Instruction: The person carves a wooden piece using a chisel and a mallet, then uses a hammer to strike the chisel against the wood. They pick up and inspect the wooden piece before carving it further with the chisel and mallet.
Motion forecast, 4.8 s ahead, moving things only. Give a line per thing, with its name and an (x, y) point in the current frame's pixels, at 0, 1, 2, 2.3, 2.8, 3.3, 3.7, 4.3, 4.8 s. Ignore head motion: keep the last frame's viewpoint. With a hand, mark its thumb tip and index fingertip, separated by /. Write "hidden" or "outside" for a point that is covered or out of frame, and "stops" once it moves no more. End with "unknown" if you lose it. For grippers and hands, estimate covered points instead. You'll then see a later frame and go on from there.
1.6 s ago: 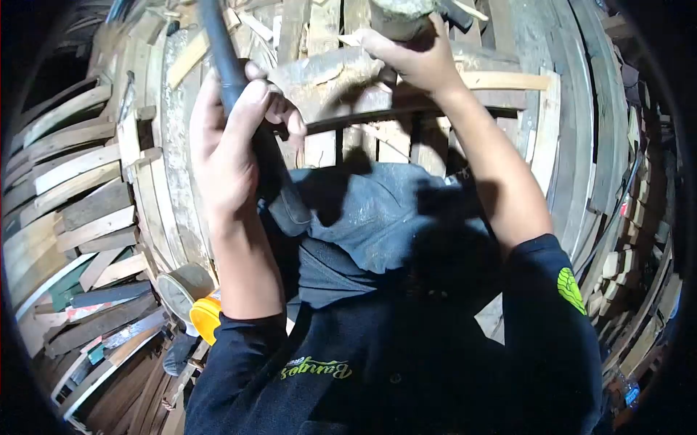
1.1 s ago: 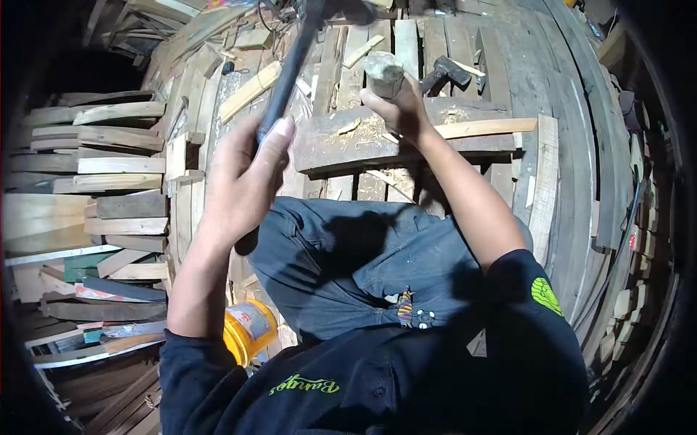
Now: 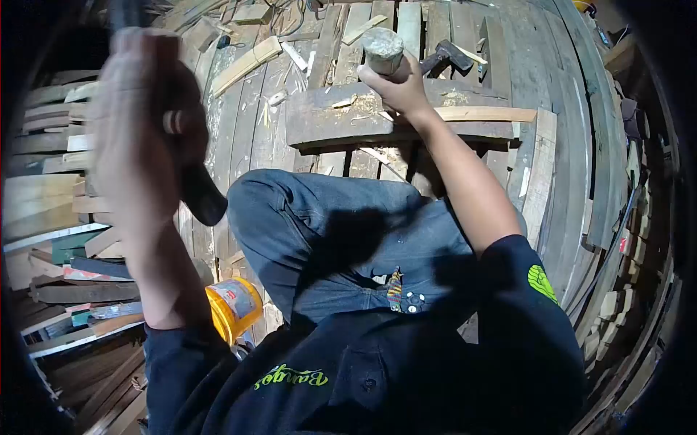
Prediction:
claw hammer with black handle: (131, 27) (311, 87) (111, 39) (322, 88) (307, 91) (315, 105) (311, 98) (338, 110) (356, 124)
left hand: (166, 55)/(193, 81) (328, 95)/(314, 112) (130, 52)/(181, 52) (330, 99)/(319, 126) (316, 99)/(309, 126) (328, 110)/(316, 129) (322, 103)/(311, 119) (344, 105)/(334, 114) (368, 131)/(348, 128)
right hand: (360, 73)/(367, 49) (356, 82)/(364, 55) (362, 75)/(369, 58) (364, 79)/(372, 62) (365, 81)/(373, 58) (361, 78)/(368, 62) (360, 80)/(368, 65) (369, 70)/(369, 52) (388, 86)/(391, 49)

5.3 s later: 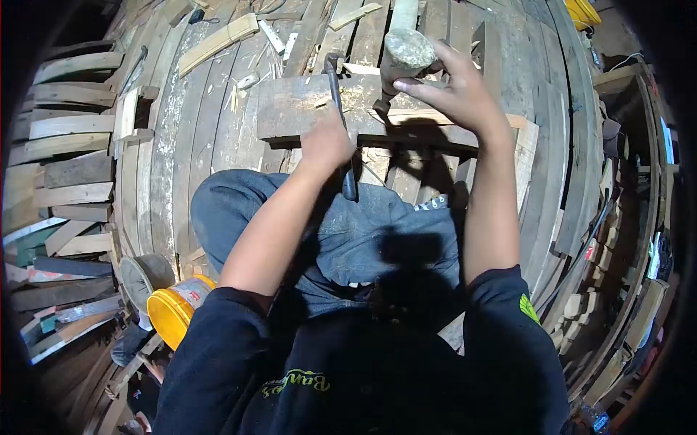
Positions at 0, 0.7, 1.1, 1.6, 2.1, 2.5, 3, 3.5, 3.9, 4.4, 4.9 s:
wood-handled chisel: (397, 71) (399, 72) (377, 52) (310, 32) (279, 25) (248, 34) (292, 42) (294, 43) (281, 40) (275, 37) (296, 40)
curved light wooden piece: (444, 117) (444, 117) (444, 117) (450, 73) (448, 102) (449, 88) (463, 101) (460, 100) (439, 107) (445, 115) (441, 119)
left hand: (352, 132)/(327, 105) (393, 119)/(360, 54) (399, 64)/(392, 45) (313, 10)/(322, 9) outside (199, 16)/(228, 7) (252, 13)/(278, 12) (255, 13)/(283, 13) (245, 12)/(270, 13) (241, 13)/(263, 13) (316, 20)/(304, 17)
right hand: (400, 87)/(409, 42) (402, 90)/(412, 41) (458, 67)/(465, 66) (384, 108)/(390, 77) (421, 104)/(417, 90) (415, 87)/(415, 76) (418, 73)/(436, 83) (418, 75)/(434, 81) (412, 108)/(408, 85) (407, 124)/(409, 92) (407, 122)/(403, 96)

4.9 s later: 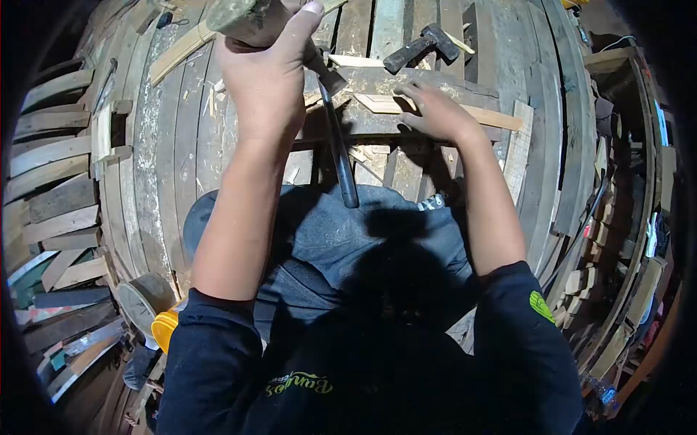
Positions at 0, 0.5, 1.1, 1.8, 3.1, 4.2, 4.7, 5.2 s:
claw hammer with black handle: (332, 124) (332, 124) (332, 124) (332, 124) (332, 124) (332, 121) (308, 91) (290, 33)
wood-handled chisel: (281, 38) (326, 53) (350, 60) (351, 61) (300, 46) (505, 73) (521, 76) (471, 69)
left hand: (306, 11)/(290, 8) (374, 56)/(360, 36) (395, 69)/(384, 54) (396, 68)/(377, 49) (268, 1)/(285, 9) (340, 118)/(320, 102) (320, 74)/(322, 80) (298, 21)/(301, 13)
right hand: (406, 118)/(399, 88) (410, 136)/(394, 101) (410, 140)/(395, 101) (409, 140)/(393, 101) (444, 76)/(446, 51) (534, 50)/(524, 45) (534, 51)/(533, 48) (475, 47)/(479, 44)

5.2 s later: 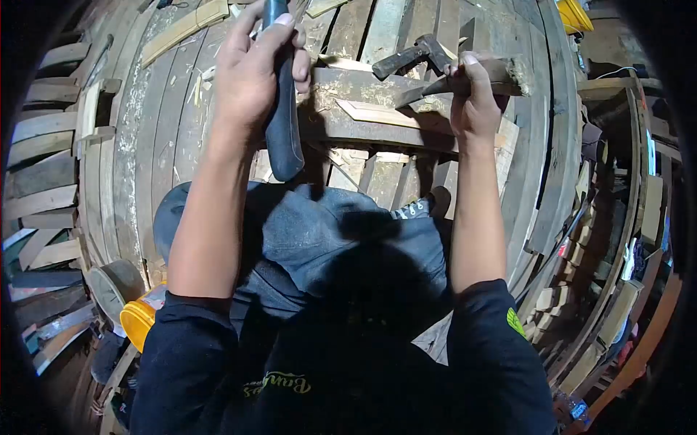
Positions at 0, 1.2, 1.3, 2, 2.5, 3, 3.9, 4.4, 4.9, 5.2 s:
claw hammer with black handle: (277, 27) (241, 46) (240, 46) (253, 46) (261, 46) (297, 14) (626, 369) (627, 311) (510, 223) hidden
left hand: (288, 16)/(293, 8) (244, 4)/(255, 7) (245, 6)/(257, 9) (259, 9)/(268, 8) (275, 12)/(291, 13) (289, 23)/(302, 60) (547, 272)/(508, 236) (563, 163)/(495, 188) (451, 148)/(405, 143) unknown
right hand: (467, 60)/(471, 58) (461, 67)/(467, 64) (461, 67)/(466, 64) (458, 66)/(464, 65) (449, 67)/(459, 63) (445, 65)/(450, 66) (449, 66)/(452, 67) (435, 69)/(439, 53) (432, 68)/(436, 59) (426, 73)/(430, 57)

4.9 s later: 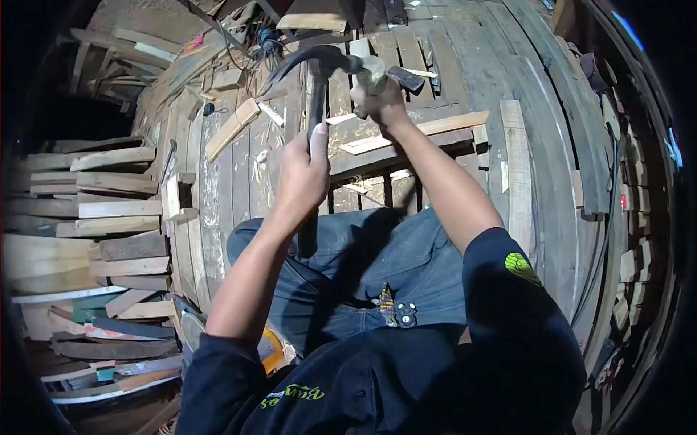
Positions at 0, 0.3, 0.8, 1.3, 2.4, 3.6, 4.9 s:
claw hammer with black handle: (315, 133) (176, 74) (314, 117) (321, 129) (316, 123) (307, 129) (330, 167)
wood-handled chisel: (375, 92) (369, 91) (370, 95) (373, 97) (373, 101) (377, 101) (395, 83)
left hand: (316, 126)/(308, 138) (180, 69)/(218, 96) (318, 111)/(321, 140) (332, 124)/(316, 138) (323, 120)/(323, 135) (312, 119)/(320, 152) (332, 132)/(343, 137)
right hand: (352, 93)/(356, 86) (349, 98)/(352, 87) (348, 100)/(350, 90) (347, 102)/(353, 93) (354, 102)/(357, 99) (350, 105)/(358, 97) (378, 82)/(385, 69)

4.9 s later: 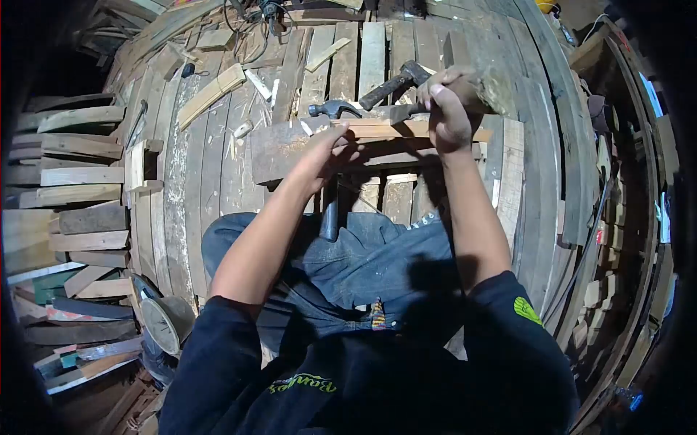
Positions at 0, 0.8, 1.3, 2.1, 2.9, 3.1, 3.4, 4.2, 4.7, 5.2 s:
wood-handled chisel: (452, 98) (441, 102) (444, 100) (408, 130) (378, 163) (425, 131) (396, 147) (467, 139) (372, 150) hidden
curved light wooden piece: (412, 129) (395, 130) (401, 134) (393, 127) (399, 123) (401, 124) (397, 126) (370, 116) (332, 76) (387, 89)
left hand: (345, 124)/(354, 131) (349, 120)/(353, 126) (354, 127)/(358, 133) (335, 117)/(342, 122) (330, 115)/(339, 120) (336, 115)/(344, 119) (335, 116)/(341, 122) (311, 106)/(316, 110) (253, 99)/(264, 100) (289, 107)/(303, 107)
right hand: (432, 90)/(444, 77) (453, 94)/(459, 78) (454, 92)/(459, 76) (414, 146)/(437, 121) (377, 230)/(411, 206) (451, 156)/(481, 134) (408, 172)/(442, 152) (543, 141)/(536, 107) (366, 167)/(354, 144) (425, 70)/(394, 55)

